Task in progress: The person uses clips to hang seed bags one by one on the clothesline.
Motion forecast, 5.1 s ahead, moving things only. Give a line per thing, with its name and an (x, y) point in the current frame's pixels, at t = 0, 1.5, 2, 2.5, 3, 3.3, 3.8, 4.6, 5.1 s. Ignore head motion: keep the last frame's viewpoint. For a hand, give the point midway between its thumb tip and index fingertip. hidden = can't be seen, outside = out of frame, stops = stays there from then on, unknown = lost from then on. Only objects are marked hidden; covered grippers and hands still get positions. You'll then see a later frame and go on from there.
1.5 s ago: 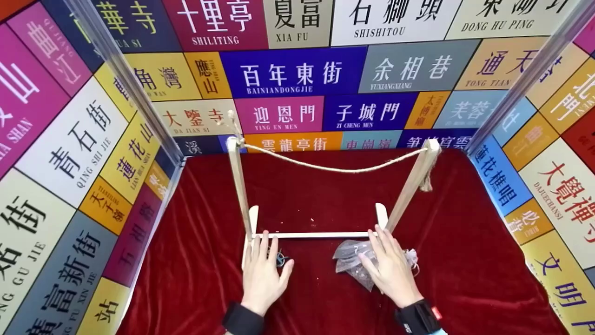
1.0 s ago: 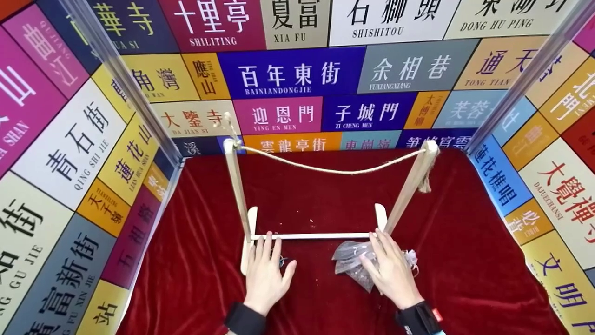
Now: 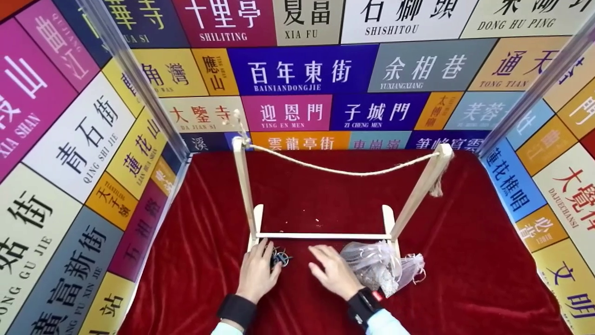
teal clip: hidden hidden (272, 240) (273, 232) (301, 252) (303, 255) (309, 249) stops
left hand: (281, 247) (282, 245) (279, 241) (284, 228) (301, 236) (303, 238) (311, 242) stops
right hand: (316, 250) (299, 257) (301, 257) (307, 245) (306, 248) (308, 252) (313, 246) (353, 236) (382, 245)

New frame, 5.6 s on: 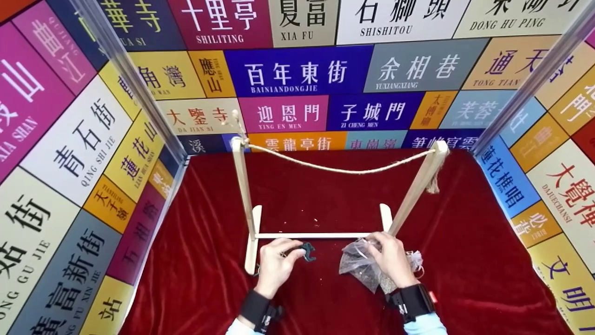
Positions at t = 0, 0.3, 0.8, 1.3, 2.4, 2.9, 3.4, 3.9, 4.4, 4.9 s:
teal clip: (308, 251) (307, 253) (301, 223) (298, 177) (294, 168) (293, 169) (293, 171) stops
sheer mesh seed bag: (357, 250) (347, 255) (333, 247) (313, 219) (300, 188) (293, 191) (292, 193) stops
left hand: (311, 243) (309, 244) (302, 219) (299, 172) (296, 157) (295, 158) (295, 163) (285, 183) (291, 214) (299, 232)
right hand: (371, 237) (364, 239) (350, 226) (333, 198) (318, 166) (308, 163) (307, 167) (334, 180) (352, 211) (352, 232)

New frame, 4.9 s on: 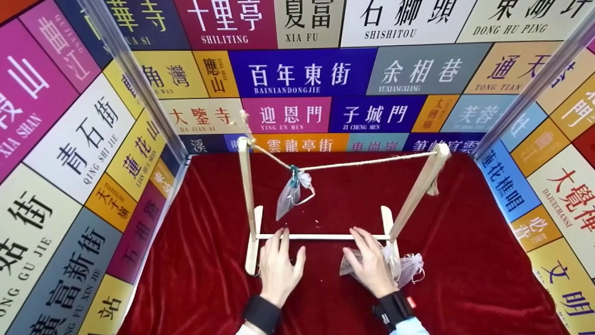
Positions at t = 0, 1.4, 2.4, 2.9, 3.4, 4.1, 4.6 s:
teal clip: hidden hidden (282, 252) (303, 253) (307, 259) stops
left hand: (301, 233) (288, 253) (295, 242) (309, 243) (308, 247) (321, 253) (319, 254)
right hand: (354, 234) (313, 261) (314, 252) (316, 252) (316, 256) (319, 255) (323, 253)

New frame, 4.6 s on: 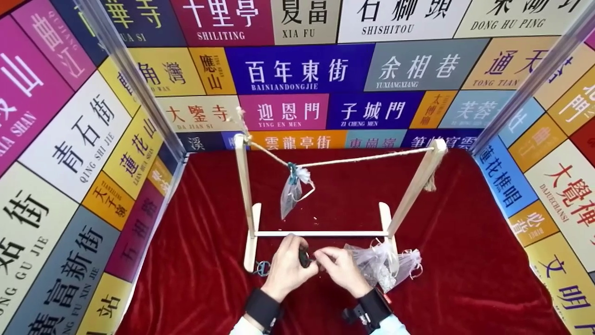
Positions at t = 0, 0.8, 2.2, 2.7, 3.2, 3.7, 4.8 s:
teal clip: (304, 256) (307, 246) (317, 216) (316, 171) (313, 163) (317, 168) (317, 176)
sheer mesh seed bag: (359, 257) (355, 258) (349, 226) (337, 198) (332, 198) (318, 188) (315, 195)
left hand: (317, 251) (318, 243) (322, 209) (320, 161) (316, 151) (320, 154) (314, 163)
right hand: (321, 250) (382, 242) (362, 208) (354, 178) (347, 173) (336, 162) (331, 169)

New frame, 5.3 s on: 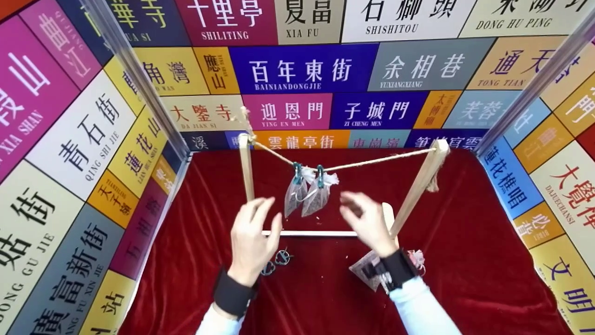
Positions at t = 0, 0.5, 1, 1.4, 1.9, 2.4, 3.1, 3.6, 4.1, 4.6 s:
teal clip: (268, 268) (268, 268) (268, 268) (268, 268) (268, 268) (271, 262) (308, 252) (319, 242) stops
left hand: (283, 202) (294, 232) (295, 248) (285, 250) (275, 259) (279, 254) (315, 244) (313, 232) (318, 237) (321, 236)
right hand: (346, 198) (349, 231) (343, 243) (330, 246) (311, 255) (311, 255) (318, 245) (325, 239) (323, 244) (339, 240)

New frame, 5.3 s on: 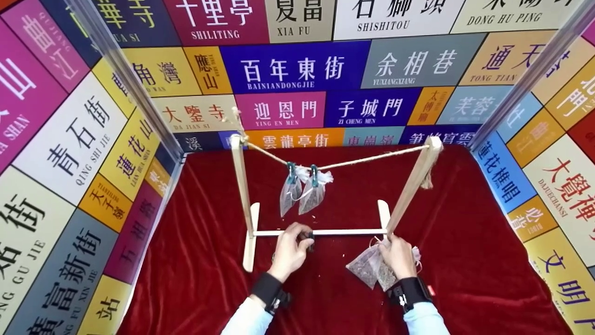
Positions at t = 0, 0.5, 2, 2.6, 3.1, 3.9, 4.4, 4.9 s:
teal clip: (308, 241) (309, 248) (333, 162) (333, 166) (334, 168) (334, 174) stops
sheer mesh seed bag: (365, 266) (364, 265) (348, 194) (339, 190) (334, 190) (335, 194) stops
left hand: (318, 232) (320, 236) (341, 148) (341, 151) (342, 152) (332, 163) (296, 205) (285, 226)
right hand: (391, 236) (382, 243) (363, 173) (354, 166) (347, 164) (350, 167) (372, 190) (360, 221)

